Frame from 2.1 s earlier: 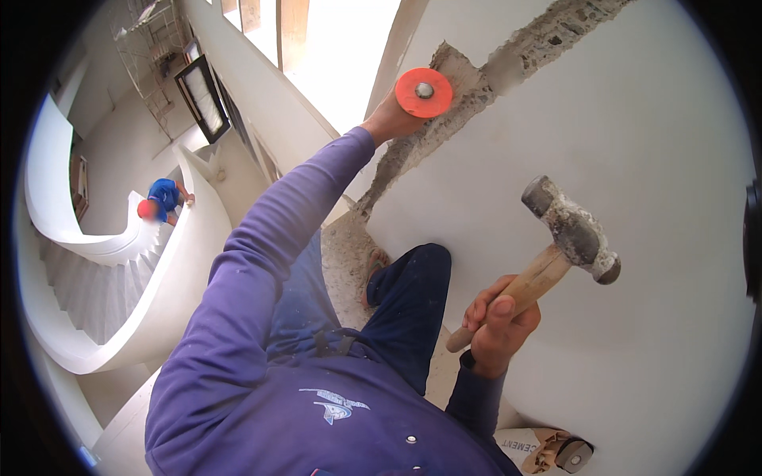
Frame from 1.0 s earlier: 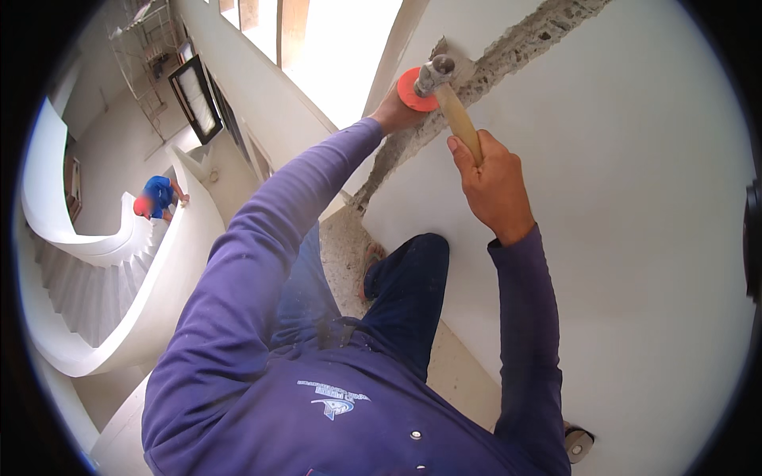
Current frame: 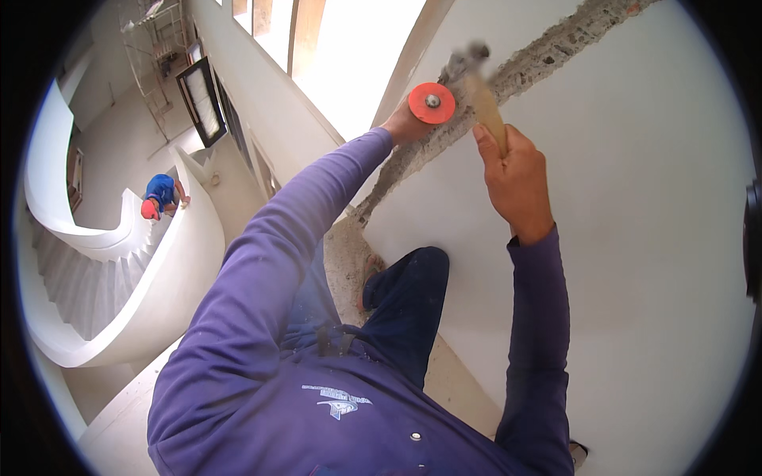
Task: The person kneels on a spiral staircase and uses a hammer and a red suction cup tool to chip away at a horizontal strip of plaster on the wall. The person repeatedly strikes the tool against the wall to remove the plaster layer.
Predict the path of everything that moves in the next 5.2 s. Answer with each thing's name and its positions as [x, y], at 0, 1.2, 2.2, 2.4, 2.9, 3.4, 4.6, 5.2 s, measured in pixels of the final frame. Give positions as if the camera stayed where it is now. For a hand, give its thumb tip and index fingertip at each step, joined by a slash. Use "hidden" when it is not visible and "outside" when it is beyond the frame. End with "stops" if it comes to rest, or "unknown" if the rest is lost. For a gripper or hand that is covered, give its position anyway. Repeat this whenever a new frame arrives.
wooden-handled ball-peen hammer: [482, 101] [602, 118] [462, 259] [415, 293] [404, 283] [406, 281] [489, 148] [486, 141]
chisel with red disc guard: [431, 104] [434, 109] [400, 126] [375, 138] [402, 116] [392, 118] [425, 105] [415, 110]
left hand: [444, 114]/[447, 104] [448, 119]/[447, 105] [419, 126]/[420, 129] [401, 128]/[396, 143] [414, 132]/[421, 129] [413, 126]/[414, 128] [422, 124]/[428, 109] [432, 132]/[436, 114]
right hand: [482, 133]/[497, 156] [524, 139]/[521, 148] [444, 280]/[439, 291] [408, 307]/[409, 316] [401, 300]/[402, 309] [403, 299]/[400, 310] [479, 202]/[482, 209] [479, 176]/[486, 182]

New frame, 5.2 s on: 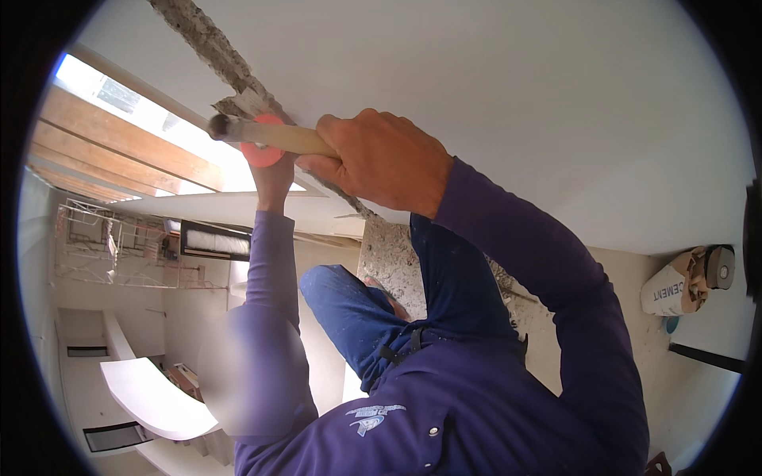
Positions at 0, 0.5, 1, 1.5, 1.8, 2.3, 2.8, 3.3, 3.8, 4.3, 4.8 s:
wooden-handled ball-peen hammer: [274, 136] [242, 125] [416, 128] [173, 149] [154, 148] [107, 134] [63, 146] [53, 130] [143, 84] [220, 106] [248, 147]
chisel with red disc guard: [262, 145] [252, 144] [247, 164] [256, 147] [264, 134] [267, 135] [269, 128] [272, 121] [276, 117] stops
left hand: [294, 137]/[279, 124] [278, 131]/[270, 127] [253, 143]/[259, 142] [263, 130]/[263, 131] [276, 123]/[266, 120] [281, 123]/[269, 120] [283, 118]/[268, 114] [286, 114]/[271, 110] [289, 112]/[277, 107] [291, 110]/[277, 103] [293, 107]/[281, 100]
right hand: [304, 169]/[336, 147] [287, 169]/[316, 151] [414, 172]/[431, 179] [203, 163]/[206, 140] [186, 163]/[189, 141] [173, 161]/[173, 142] [143, 172]/[166, 154] [153, 171]/[174, 143] [202, 152]/[211, 130] [257, 142]/[265, 126] [272, 151]/[284, 136]

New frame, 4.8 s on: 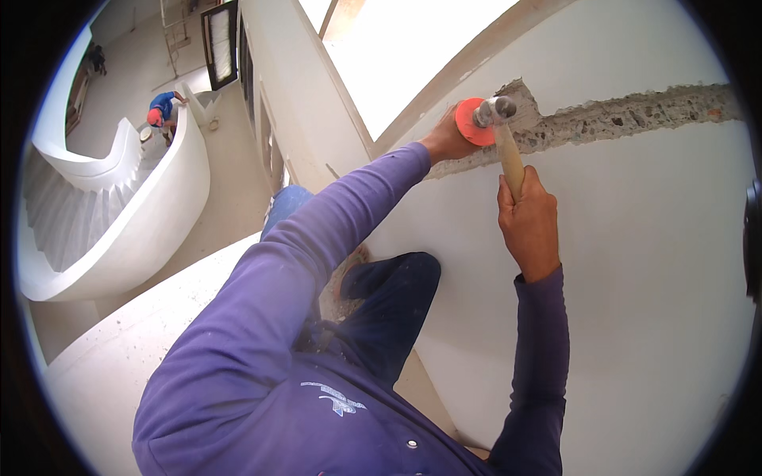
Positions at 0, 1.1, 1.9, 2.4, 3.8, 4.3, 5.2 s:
wooden-handled ball-peen hammer: [507, 145] [512, 170] [610, 177] [583, 175] [626, 165] [539, 143] [508, 276]
chisel with red disc guard: [474, 121] [438, 135] [457, 130] [468, 125] [476, 120] [480, 126] [451, 111]
left hand: [491, 135]/[494, 121] [454, 145]/[457, 134] [464, 152]/[465, 134] [472, 145]/[470, 130] [486, 137]/[482, 126] [487, 137]/[487, 122] [459, 125]/[460, 120]
right hand: [515, 179]/[530, 188] [496, 213]/[514, 212] [504, 184]/[523, 192] [509, 173]/[518, 192] [551, 163]/[548, 188] [524, 171]/[532, 196] [486, 298]/[477, 308]

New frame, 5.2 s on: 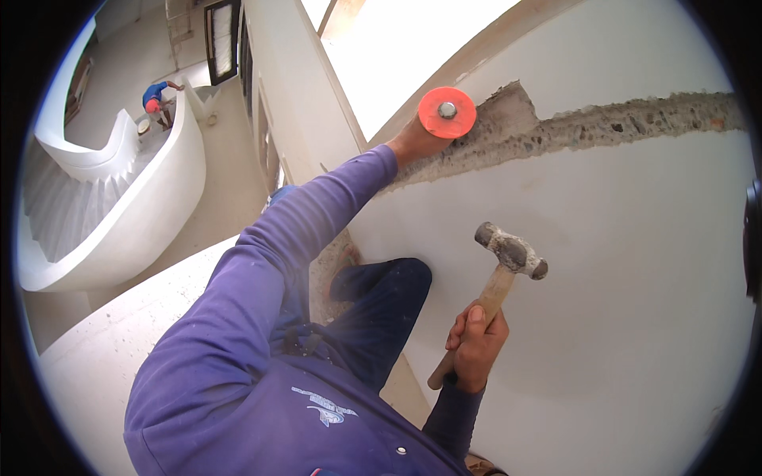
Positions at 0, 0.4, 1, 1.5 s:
wooden-handled ball-peen hammer: [498, 283] [391, 312] stops
chisel with red disc guard: [446, 112] [353, 141] [354, 233] [360, 242]
left hand: [454, 127]/[455, 121] [387, 134]/[370, 153] [361, 242]/[360, 233] [363, 248]/[360, 240]
right hand: [474, 305]/[465, 315] [382, 329]/[391, 338] [373, 327]/[382, 336] [377, 326]/[383, 336]

